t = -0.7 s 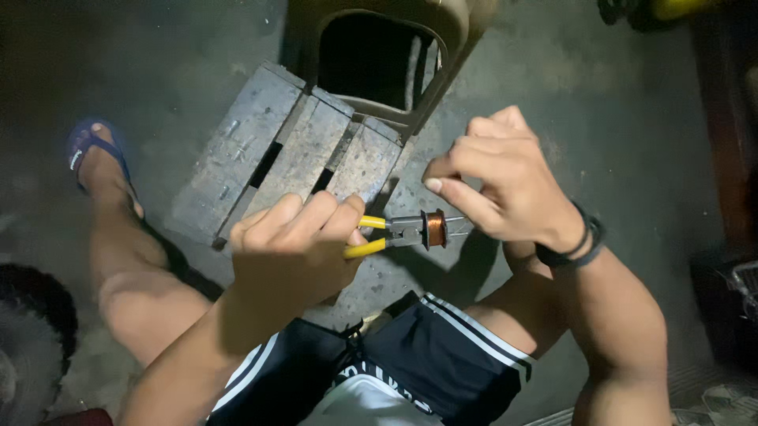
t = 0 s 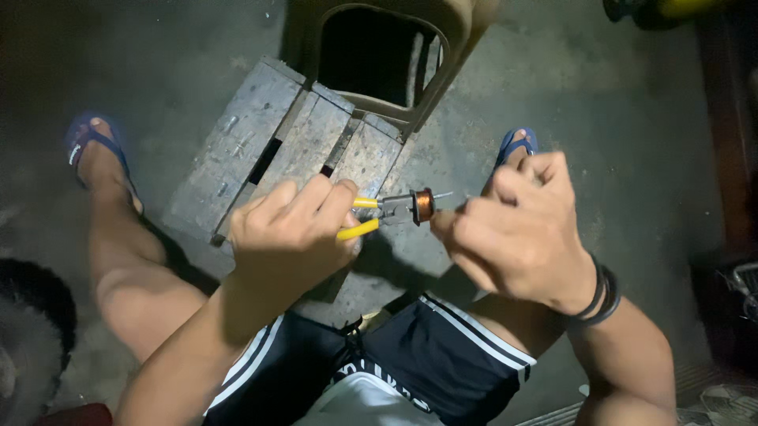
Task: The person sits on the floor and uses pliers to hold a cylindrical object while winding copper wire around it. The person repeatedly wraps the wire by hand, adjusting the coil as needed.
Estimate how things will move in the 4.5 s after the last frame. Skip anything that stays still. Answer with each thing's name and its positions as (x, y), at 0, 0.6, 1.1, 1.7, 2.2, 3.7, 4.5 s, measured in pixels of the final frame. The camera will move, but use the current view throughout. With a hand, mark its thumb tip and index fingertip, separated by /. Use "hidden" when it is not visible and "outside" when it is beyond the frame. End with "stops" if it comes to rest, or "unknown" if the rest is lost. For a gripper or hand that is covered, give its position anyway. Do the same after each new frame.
yellow-handled pliers: (381, 213) (373, 211) (353, 183) (375, 226) (377, 243) (389, 236) (394, 240)
spool with copper coil: (423, 206) (414, 203) (384, 156) (409, 215) (413, 238) (426, 227) (429, 232)
thin copper wire strand: (432, 222) (409, 184) (412, 204) (412, 194) (410, 211) (416, 200) (418, 192)
left hand: (322, 205)/(336, 209) (354, 205)/(348, 198) (358, 199)/(344, 220) (364, 251)/(361, 233) (361, 246)/(363, 246) (377, 246)/(414, 199) (377, 251)/(418, 208)
right hand: (440, 216)/(459, 236) (411, 197)/(408, 200) (416, 201)/(414, 211) (413, 199)/(432, 207) (413, 204)/(408, 210) (417, 199)/(412, 200) (422, 183)/(417, 184)

